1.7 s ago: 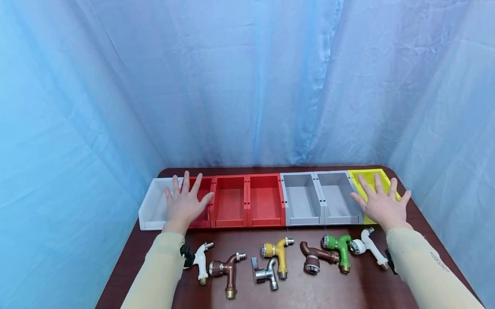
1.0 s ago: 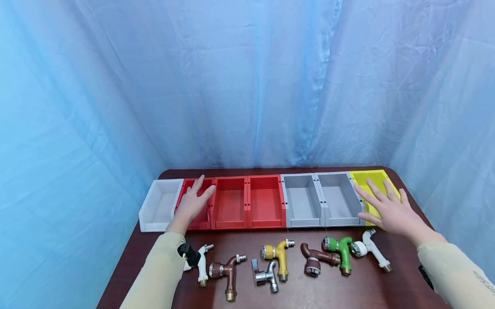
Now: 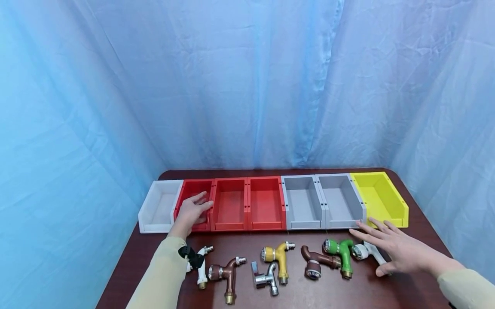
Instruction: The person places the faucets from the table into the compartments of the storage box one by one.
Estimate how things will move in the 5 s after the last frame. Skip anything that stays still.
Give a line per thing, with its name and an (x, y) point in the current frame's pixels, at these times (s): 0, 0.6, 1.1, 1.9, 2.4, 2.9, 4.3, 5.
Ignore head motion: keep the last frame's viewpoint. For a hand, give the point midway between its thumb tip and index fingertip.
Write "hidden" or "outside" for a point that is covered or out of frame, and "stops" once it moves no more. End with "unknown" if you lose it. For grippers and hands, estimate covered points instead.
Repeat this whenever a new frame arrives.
white faucet: (371, 250) (371, 250) (371, 250) (372, 249) (373, 246) (373, 237) (379, 206) (380, 199)
right hand: (364, 252) (365, 265) (371, 266) (369, 265) (366, 262) (367, 254) (372, 222) (372, 215)

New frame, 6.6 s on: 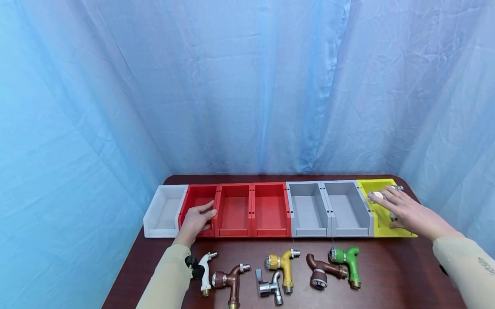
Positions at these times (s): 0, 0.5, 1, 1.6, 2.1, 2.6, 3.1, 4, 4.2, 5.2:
white faucet: (388, 198) (390, 204) (390, 204) (385, 208) stops
right hand: (381, 213) (386, 218) (385, 217) (385, 219) (382, 218) (376, 217) (365, 224) (350, 246) (349, 249) (344, 261)

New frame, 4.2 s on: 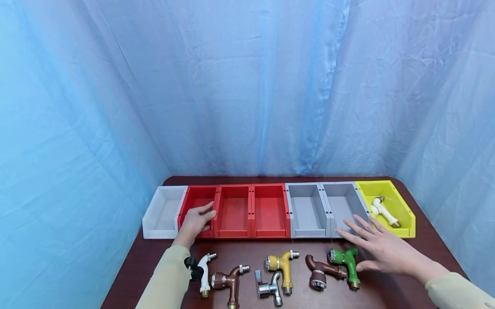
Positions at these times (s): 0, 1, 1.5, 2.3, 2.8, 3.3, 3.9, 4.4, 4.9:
green faucet: (347, 259) (347, 259) (347, 259) (347, 262) (348, 263) (349, 264) (350, 251) (350, 243) (351, 232)
right hand: (348, 249) (343, 262) (340, 267) (339, 274) (341, 274) (342, 274) (346, 269) (349, 261) (347, 240)

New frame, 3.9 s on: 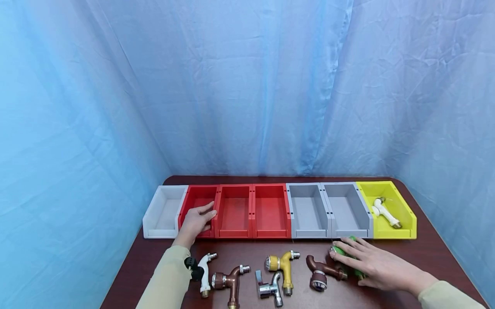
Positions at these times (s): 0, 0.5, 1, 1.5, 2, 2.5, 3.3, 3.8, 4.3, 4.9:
green faucet: (350, 251) (350, 244) (352, 233) (353, 222) (352, 213) (351, 209) (351, 207) (350, 207) (345, 208) (345, 208)
right hand: (347, 269) (349, 261) (348, 241) (350, 228) (352, 219) (348, 219) (347, 215) (347, 221) (346, 222) (344, 230)

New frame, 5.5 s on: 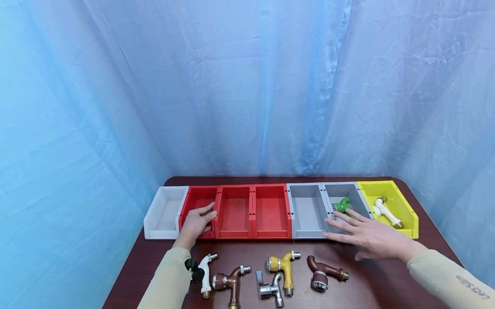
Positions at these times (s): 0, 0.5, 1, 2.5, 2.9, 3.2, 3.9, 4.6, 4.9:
brown faucet: (324, 270) (324, 270) (324, 270) (323, 275) (323, 273) (322, 268) (325, 258) (324, 244) (323, 239)
right hand: (341, 247) (335, 270) (333, 281) (327, 287) (325, 283) (323, 278) (326, 268) (325, 252) (324, 245)

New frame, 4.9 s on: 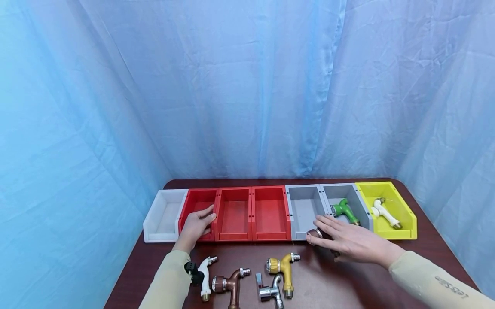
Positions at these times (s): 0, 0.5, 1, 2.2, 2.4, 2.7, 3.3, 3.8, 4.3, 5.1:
brown faucet: (322, 240) (319, 230) (317, 222) (312, 216) stops
right hand: (324, 246) (321, 237) (318, 230) (311, 224) (310, 223) (310, 224) (310, 224) (310, 224) (313, 218) (329, 208)

